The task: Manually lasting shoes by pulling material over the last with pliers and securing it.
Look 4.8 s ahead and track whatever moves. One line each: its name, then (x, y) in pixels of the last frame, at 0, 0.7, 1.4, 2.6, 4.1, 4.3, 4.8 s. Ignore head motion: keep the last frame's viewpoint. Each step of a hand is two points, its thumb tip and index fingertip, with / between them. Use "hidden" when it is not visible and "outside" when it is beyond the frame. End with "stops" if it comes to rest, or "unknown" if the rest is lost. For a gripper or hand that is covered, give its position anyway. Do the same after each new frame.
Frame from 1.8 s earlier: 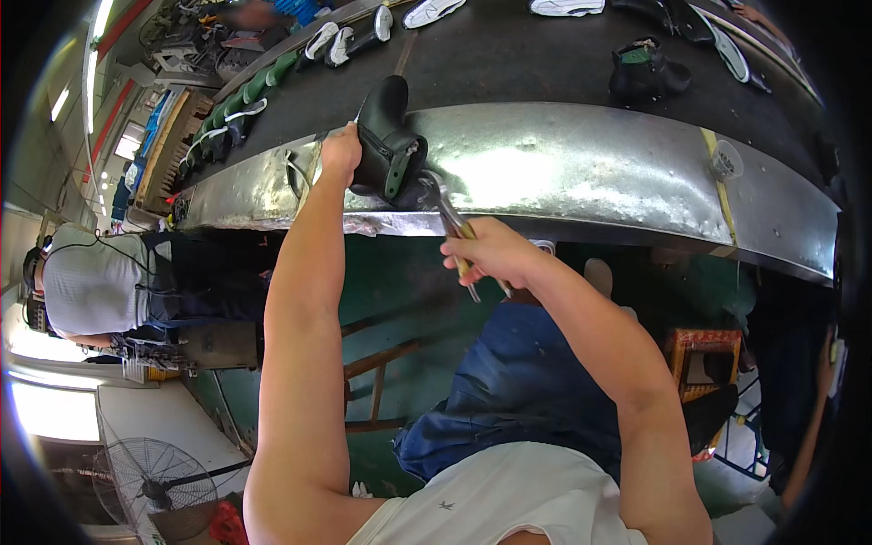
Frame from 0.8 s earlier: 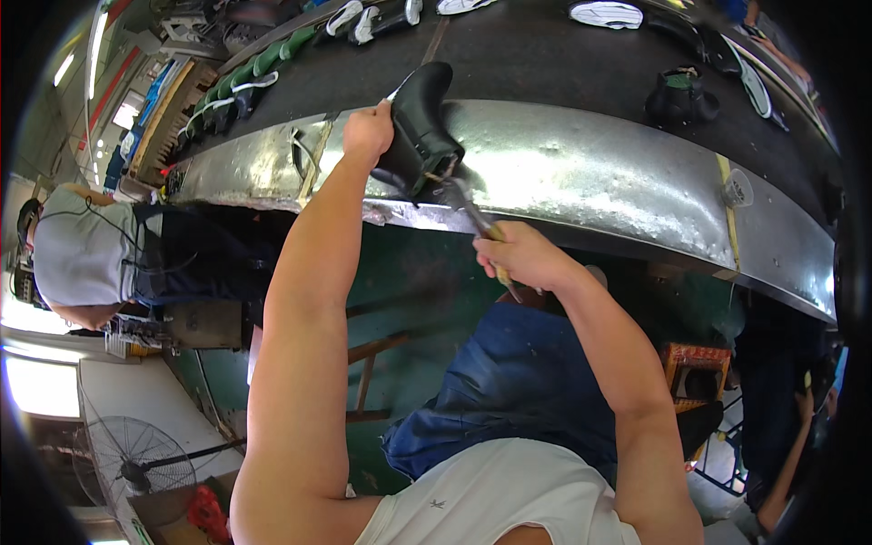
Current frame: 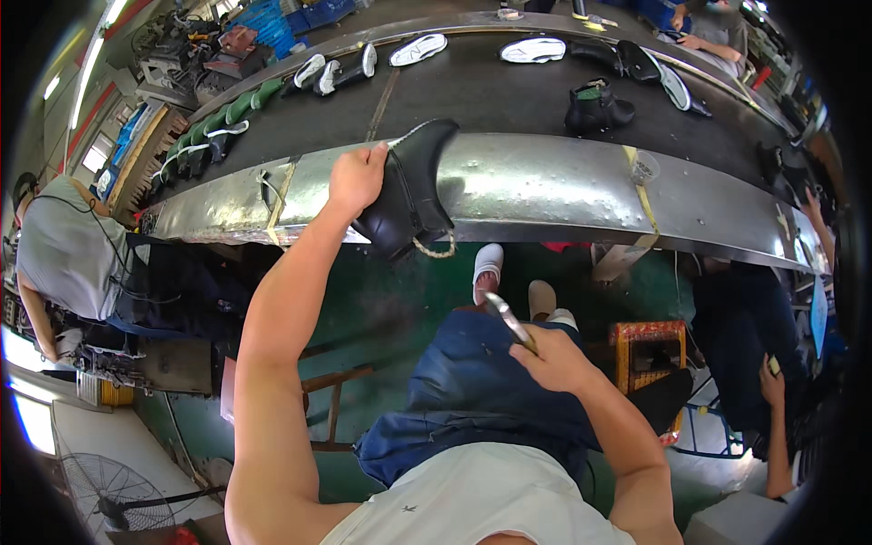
black ankle boot on a green last: (407, 191) (405, 235) (449, 310) (508, 385) (510, 378) (497, 383) (512, 352)
metal lasting pliers with yellow handles: (520, 331) (475, 324) (585, 369) (563, 405) (605, 205) (577, 194) (577, 194)
left hand: (384, 144)/(373, 169) (371, 194)/(381, 216) (424, 279)/(400, 294) (512, 352)/(513, 326) (500, 384)/(505, 336) (495, 407)/(479, 347) (477, 334)/(494, 314)
right hand: (517, 355)/(517, 338) (487, 349)/(489, 316) (584, 390)/(569, 386) (552, 420)/(550, 413) (592, 234)/(599, 214) (555, 286)/(557, 277) (538, 341)/(524, 311)

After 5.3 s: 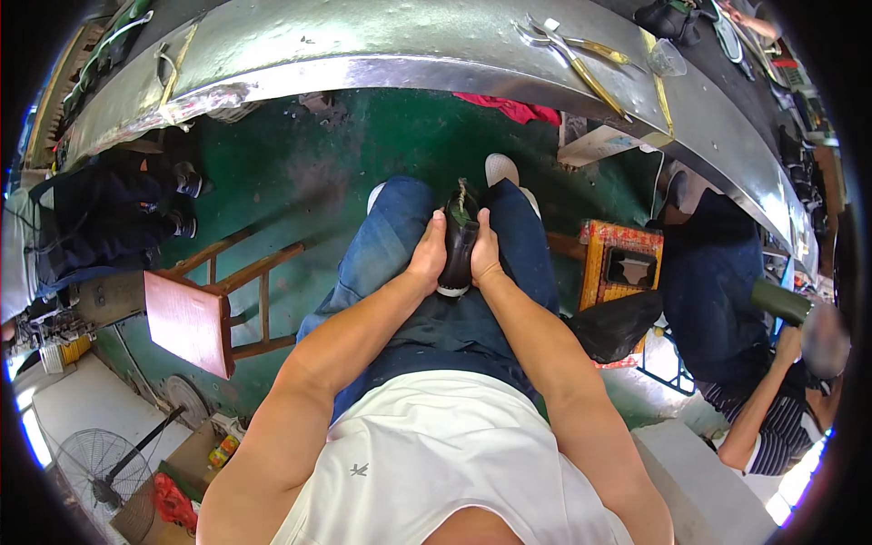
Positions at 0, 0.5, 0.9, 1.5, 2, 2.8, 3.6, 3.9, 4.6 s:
black ankle boot on a green last: (458, 245) (484, 246) (469, 257) (472, 256) (473, 259) (478, 281) (465, 283) (473, 268) (487, 286)
metal lasting pliers with yellow handles: (575, 57) (575, 57) (575, 57) (575, 57) (575, 57) (538, 308) (546, 333) (538, 336) (508, 321)
left hand: (434, 212)/(450, 209) (464, 226)/(478, 207) (468, 287)/(476, 226) (466, 286)/(455, 218) (468, 258)/(466, 216) (470, 321)/(441, 264) (404, 299)/(433, 269) (423, 304)/(441, 249) (471, 335)/(443, 273)
right hand: (486, 207)/(454, 213) (517, 175)/(469, 194) (486, 213)/(478, 198) (477, 271)/(488, 208) (569, 129)/(594, 96) (555, 340)/(537, 321) (561, 377)/(546, 344) (554, 378)/(537, 341) (537, 342)/(532, 311)

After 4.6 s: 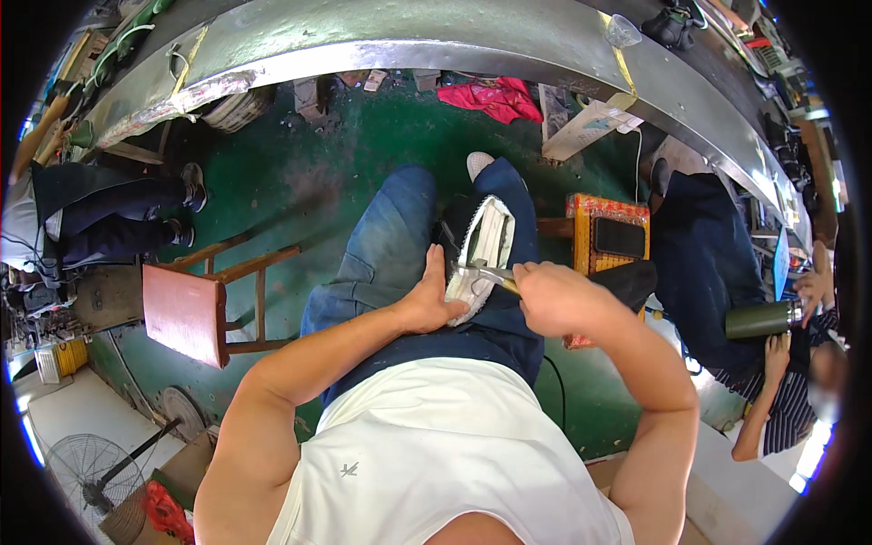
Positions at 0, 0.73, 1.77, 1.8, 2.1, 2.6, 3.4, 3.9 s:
black ankle boot on a green last: (477, 256) (482, 249) (479, 256) (480, 255) (479, 261) (479, 259) (483, 258) (499, 260)
metal lasting pliers with yellow handles: (499, 278) (498, 286) (509, 223) (504, 234) (504, 248) (504, 286) (540, 292) (525, 276)
left hand: (465, 305)/(433, 247) (443, 238)/(450, 244) (473, 270)/(476, 236) (473, 271)/(477, 237) (466, 283)/(455, 246) (464, 310)/(446, 253) (500, 253)/(491, 218) (483, 262)/(475, 251)
right hand: (530, 297)/(522, 269) (508, 305)/(510, 293) (513, 253)/(521, 259) (511, 248)/(520, 255) (509, 260)/(519, 276) (510, 303)/(510, 313) (526, 318)/(524, 308) (536, 305)/(539, 280)

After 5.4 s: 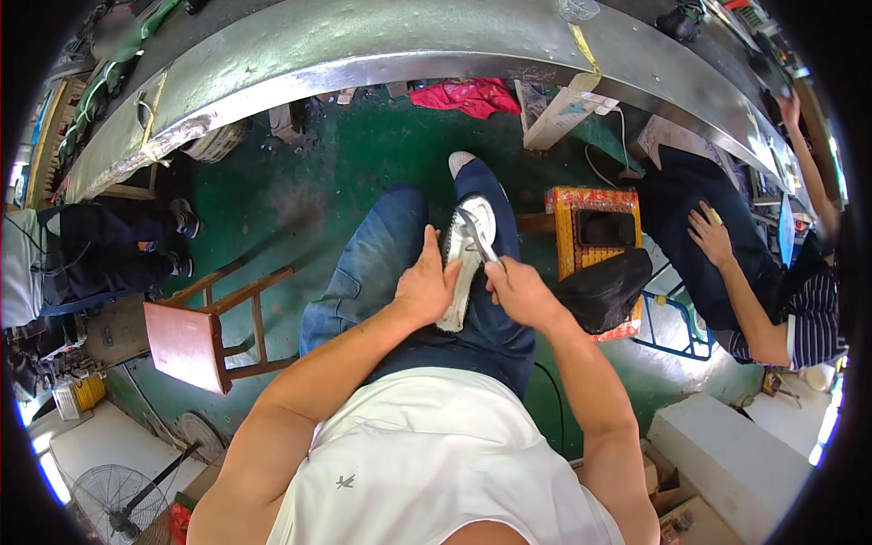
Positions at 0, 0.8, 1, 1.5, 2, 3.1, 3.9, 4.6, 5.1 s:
black ankle boot on a green last: (465, 262) (451, 257) (444, 248) (471, 270) (472, 270) (448, 250) (461, 207) (689, 42) (701, 65)
metal lasting pliers with yellow handles: (485, 249) (496, 285) (511, 293) (512, 262) (524, 273) (490, 316) (481, 319) (495, 254) (495, 254)
left hand: (456, 262)/(431, 224) (452, 246)/(445, 235) (411, 222)/(441, 224) (431, 229)/(473, 233) (435, 236)/(493, 248) (409, 224)/(460, 228) (397, 179)/(419, 160) (416, 47)/(409, 26) (408, 46)/(399, 27)
right hand: (493, 267)/(496, 283) (496, 304)/(492, 314) (518, 300)/(499, 313) (504, 317)/(498, 304) (505, 296)/(503, 301) (476, 232)/(455, 220) (465, 294)/(479, 214) (706, 95)/(695, 55) (698, 107)/(698, 74)

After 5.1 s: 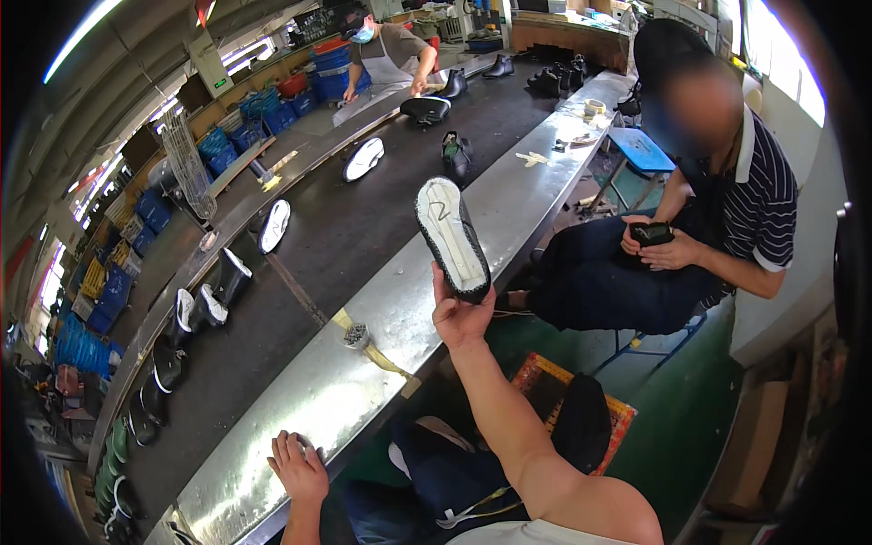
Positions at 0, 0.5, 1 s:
black ankle boot on a green last: (455, 241) (450, 250) (433, 265)
left hand: (310, 451)/(293, 438) (312, 450)/(297, 435) (290, 398)/(279, 399)
right hand: (487, 276)/(461, 255) (478, 267)/(462, 255) (446, 292)/(455, 271)

